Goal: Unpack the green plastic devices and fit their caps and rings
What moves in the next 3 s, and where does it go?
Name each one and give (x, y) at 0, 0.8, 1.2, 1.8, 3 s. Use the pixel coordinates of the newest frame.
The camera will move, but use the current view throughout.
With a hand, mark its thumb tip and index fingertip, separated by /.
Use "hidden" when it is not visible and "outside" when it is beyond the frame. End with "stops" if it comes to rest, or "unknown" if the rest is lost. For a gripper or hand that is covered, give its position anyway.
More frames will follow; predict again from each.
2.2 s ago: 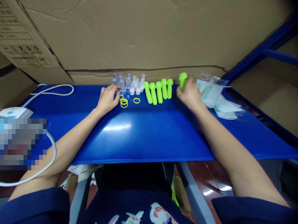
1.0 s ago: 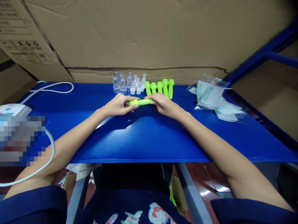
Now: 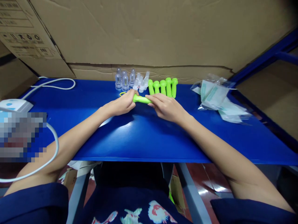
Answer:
green plastic handle: (141, 100) (142, 94) (141, 94) (142, 93) (186, 86)
yellow ring: (137, 97) (134, 91) (134, 91) (132, 89) (134, 95)
left hand: (133, 103)/(139, 98) (134, 96)/(133, 91) (133, 95)/(133, 98) (129, 93)/(127, 95) (131, 98)/(131, 97)
right hand: (149, 104)/(144, 98) (150, 103)/(144, 93) (149, 103)/(143, 94) (152, 100)/(144, 92) (186, 92)/(188, 88)

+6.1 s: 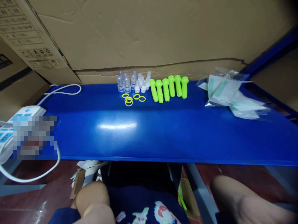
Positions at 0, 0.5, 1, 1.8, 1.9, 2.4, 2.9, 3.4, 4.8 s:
green plastic handle: (154, 90) (154, 90) (154, 90) (154, 85) (155, 85) (161, 65) (154, 73) (143, 84) (142, 93)
white translucent insert: (137, 87) (137, 87) (137, 87) (138, 87) (138, 87) (139, 86) (132, 78) (124, 80) (125, 83)

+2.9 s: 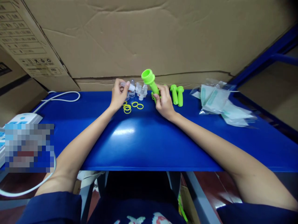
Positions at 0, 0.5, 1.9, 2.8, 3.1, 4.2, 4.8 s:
green plastic handle: (151, 83) (141, 93) (140, 101) (141, 105) (143, 106) (151, 106) (151, 101)
white translucent insert: (130, 87) (123, 88) (124, 91) (129, 93) (137, 96) hidden (149, 88)
left hand: (130, 82)/(128, 82) (117, 84)/(120, 81) (135, 95)/(124, 87) (140, 97)/(128, 89) (139, 95)/(136, 85) (100, 83)/(108, 85) (104, 84)/(111, 87)
right hand: (155, 94)/(152, 84) (151, 99)/(149, 92) (143, 110)/(142, 101) (142, 112)/(140, 103) (140, 110)/(138, 94) (147, 100)/(151, 95) (148, 95)/(151, 91)

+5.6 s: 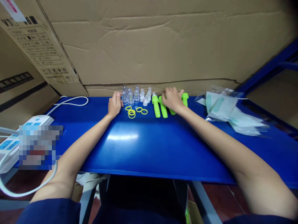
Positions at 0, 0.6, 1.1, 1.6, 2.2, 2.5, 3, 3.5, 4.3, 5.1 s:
green plastic handle: (163, 108) (163, 108) (163, 108) (163, 108) (163, 108) (163, 108) (163, 108) (166, 100) (147, 118) (147, 119)
white translucent insert: (146, 101) (146, 101) (146, 101) (146, 101) (146, 101) (146, 101) (144, 96) (141, 90) (135, 102) (138, 104)
left hand: (119, 93)/(123, 95) (127, 96)/(127, 93) (128, 98)/(132, 91) (128, 98)/(131, 93) (129, 99)/(131, 92) (135, 99)/(138, 92) (149, 101)/(149, 95) (141, 88)/(136, 88) (135, 97)/(135, 97) (139, 99)/(140, 100)
right hand: (165, 95)/(164, 94) (162, 97)/(162, 97) (162, 97)/(162, 98) (162, 97)/(162, 98) (161, 98)/(162, 100) (161, 98)/(161, 99) (159, 100)/(162, 99) (162, 92)/(162, 85) (141, 110)/(143, 102) (141, 111)/(142, 103)

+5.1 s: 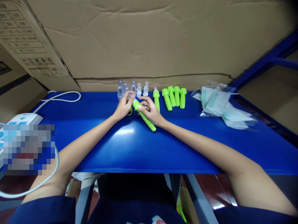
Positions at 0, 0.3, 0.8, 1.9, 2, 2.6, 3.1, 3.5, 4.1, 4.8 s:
white translucent insert: (134, 100) (134, 100) (134, 99) (141, 96) (141, 96) (140, 96) (140, 96) (140, 96) (141, 96) (142, 94)
left hand: (136, 95)/(136, 95) (132, 94)/(137, 92) (133, 95)/(136, 90) (140, 99)/(139, 96) stops
right hand: (138, 108)/(139, 99) (138, 107)/(136, 101) (137, 108)/(136, 101) (143, 103)/(143, 97) (144, 103)/(143, 97) (143, 104)/(143, 97) (143, 103)/(143, 97) (143, 104)/(143, 97) (143, 104)/(143, 97) (144, 102)/(145, 95)

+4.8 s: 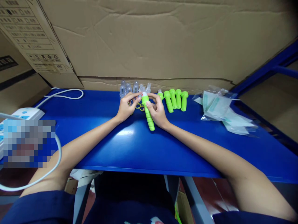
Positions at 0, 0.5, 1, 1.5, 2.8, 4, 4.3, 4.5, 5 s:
green plastic handle: (149, 113) (171, 99) (164, 107) (164, 105) stops
green plastic handle: (169, 101) (169, 101) (169, 101) (169, 101) (170, 104) (166, 68) (170, 75) (177, 88) (195, 90)
white translucent insert: (144, 95) (169, 81) (161, 93) stops
left hand: (142, 98)/(143, 93) (140, 98)/(143, 99) (140, 99)/(143, 100) (140, 100)/(143, 101) (140, 100)/(143, 101) (140, 99)/(143, 100) (134, 91)/(137, 93) (135, 92)/(138, 92) (148, 94)/(154, 88)
right hand: (146, 102)/(147, 95) (165, 87)/(170, 83) (159, 98)/(162, 96) (168, 91)/(166, 90) (167, 97)/(168, 93) (167, 69)/(181, 60) (167, 74)/(175, 70) (170, 84)/(175, 83) (171, 88)/(174, 84)

